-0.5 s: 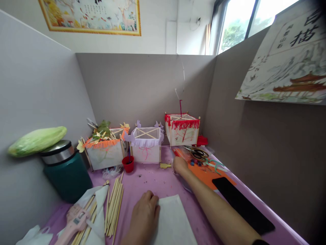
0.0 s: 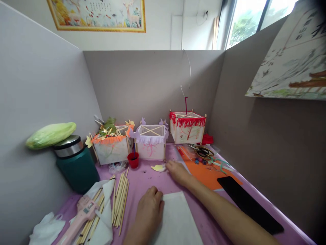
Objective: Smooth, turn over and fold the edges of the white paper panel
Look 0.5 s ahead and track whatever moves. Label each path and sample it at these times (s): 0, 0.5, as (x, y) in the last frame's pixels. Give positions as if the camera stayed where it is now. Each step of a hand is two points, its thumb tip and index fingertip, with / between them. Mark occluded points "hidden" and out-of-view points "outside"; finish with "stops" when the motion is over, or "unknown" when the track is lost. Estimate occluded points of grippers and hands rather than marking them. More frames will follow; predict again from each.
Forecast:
small pale pink piece: (164, 168) (143, 175)
right hand: (167, 172)/(165, 173) (150, 171)/(152, 169)

